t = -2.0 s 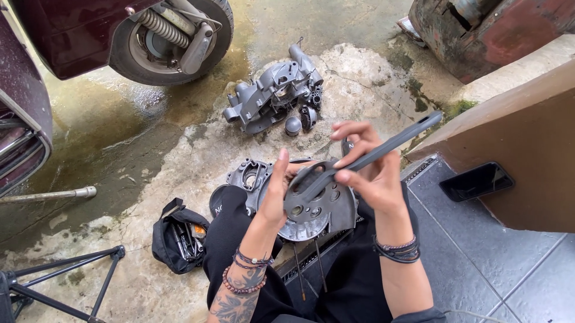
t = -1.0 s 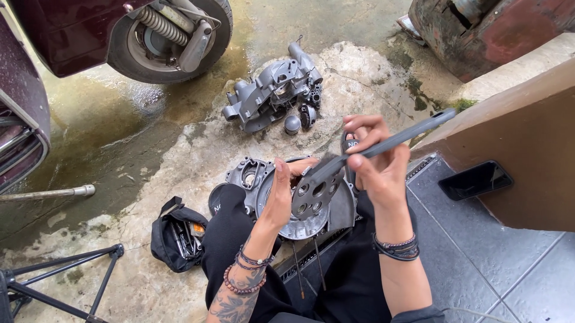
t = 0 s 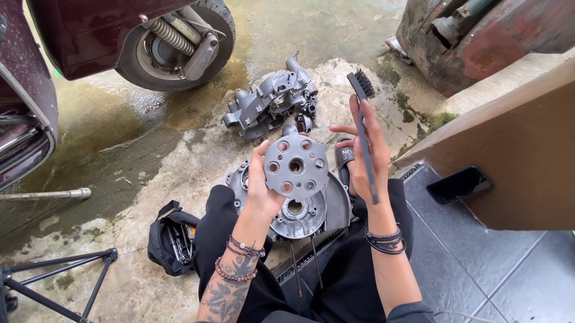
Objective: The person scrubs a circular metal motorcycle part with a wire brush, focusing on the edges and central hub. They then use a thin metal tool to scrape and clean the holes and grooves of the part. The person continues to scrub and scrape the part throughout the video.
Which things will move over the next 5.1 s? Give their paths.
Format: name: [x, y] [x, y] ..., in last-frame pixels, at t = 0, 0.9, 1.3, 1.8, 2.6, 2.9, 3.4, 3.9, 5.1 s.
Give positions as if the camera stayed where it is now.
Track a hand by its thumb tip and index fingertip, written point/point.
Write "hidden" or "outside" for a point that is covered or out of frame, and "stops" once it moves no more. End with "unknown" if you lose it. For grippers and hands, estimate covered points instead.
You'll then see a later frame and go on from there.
round metal plate with holes: [296, 166] [303, 301] outside outside [255, 209] [254, 221] [255, 217] [256, 215] [268, 212]
dark-handled wire brush: [364, 136] outside outside outside [335, 233] [321, 241] [317, 240] stops
left hand: [271, 138]/[291, 141] [281, 271]/[297, 263] [294, 294]/[311, 288] [286, 303]/[305, 295] [239, 204]/[242, 203] [237, 219]/[243, 219] [239, 211]/[245, 212] [240, 209]/[247, 210] [246, 200]/[250, 212]
right hand: [360, 134]/[364, 101] outside/[362, 302] outside/[370, 315] [380, 317]/[371, 299] [333, 224]/[328, 217] [316, 231]/[312, 228] [312, 230]/[307, 228] stops

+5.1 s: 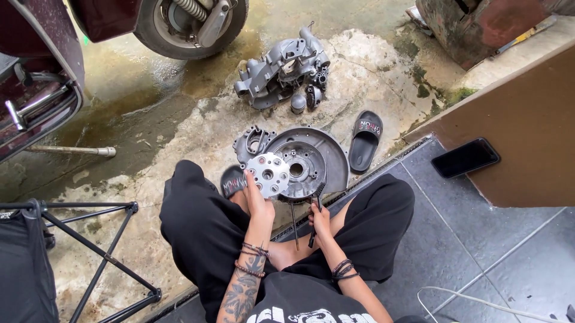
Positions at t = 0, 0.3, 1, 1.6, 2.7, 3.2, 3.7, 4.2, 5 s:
round metal plate with holes: [268, 175] [288, 180] [287, 138] [290, 150] [278, 155] [287, 156] [289, 146] [287, 146] [286, 152]
dark-handled wire brush: [316, 214] [318, 216] [343, 201] [332, 196] [304, 204] [305, 200] [304, 186] [300, 194] [294, 195]
left hand: [245, 161]/[251, 176] [262, 161]/[273, 169] [252, 122]/[278, 117] [254, 138]/[264, 143] [240, 148]/[259, 159] [252, 147]/[273, 139] [267, 142]/[294, 131] [261, 141]/[288, 131] [264, 143]/[280, 134]
right hand: [314, 205]/[310, 203] [315, 206]/[313, 203] [336, 187]/[330, 185] [333, 186]/[320, 201] [304, 202]/[292, 216] [305, 196]/[297, 213] [307, 182]/[307, 207] [298, 188]/[304, 211] [291, 191]/[295, 213]

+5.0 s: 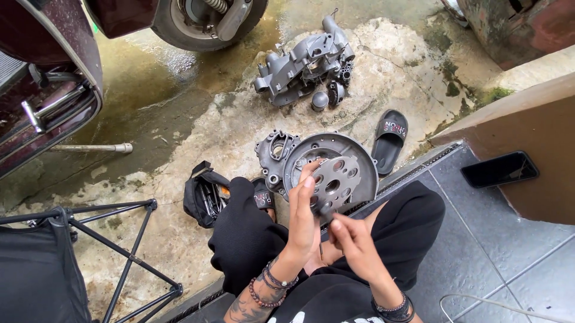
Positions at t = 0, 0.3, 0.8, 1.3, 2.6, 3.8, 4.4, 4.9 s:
dark-handled wire brush: [334, 223] [345, 212] [342, 219] [350, 210] [350, 211] [349, 212] [351, 208] [340, 212]
left hand: [311, 176]/[325, 164] [318, 180]/[335, 166] [316, 177]/[332, 166] [323, 181]/[348, 178] [312, 179]/[337, 176] [308, 180]/[324, 167] stops
right hand: [333, 221]/[334, 242] [350, 212]/[347, 234] [342, 217]/[341, 239] [352, 209]/[348, 230] [351, 211]/[347, 228] [349, 209]/[347, 229] [353, 206]/[350, 227] [343, 212]/[343, 234]

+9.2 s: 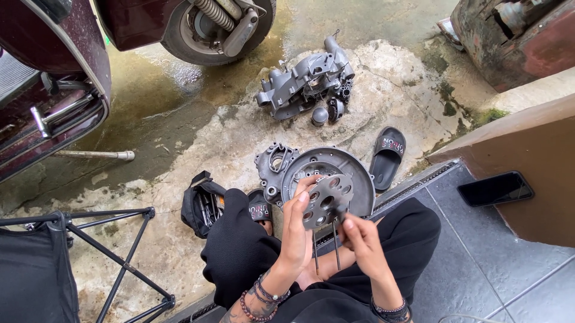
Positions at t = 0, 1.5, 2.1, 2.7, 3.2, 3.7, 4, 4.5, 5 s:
round metal plate with holes: [327, 201] [330, 200] [332, 182] [352, 174] [333, 206] [291, 216] [302, 221] [317, 225] [316, 227]
dark-handled wire brush: [344, 219] [335, 232] [384, 235] [388, 244] [387, 227] [355, 222] [340, 210] [374, 204] [371, 200]
left hand: [307, 192]/[323, 181] [308, 190]/[324, 179] [286, 170]/[314, 158] [332, 178]/[342, 163] [318, 197]/[325, 181] [279, 221]/[283, 203] [286, 214]/[287, 195] [314, 202]/[323, 206] [308, 207]/[320, 209]
right hand: [346, 222]/[343, 241] [337, 231]/[344, 251] [385, 229]/[380, 241] [388, 240]/[380, 244] [392, 226]/[390, 212] [351, 248]/[350, 216] [309, 237]/[335, 209] [332, 240]/[357, 212] [346, 218]/[371, 196]

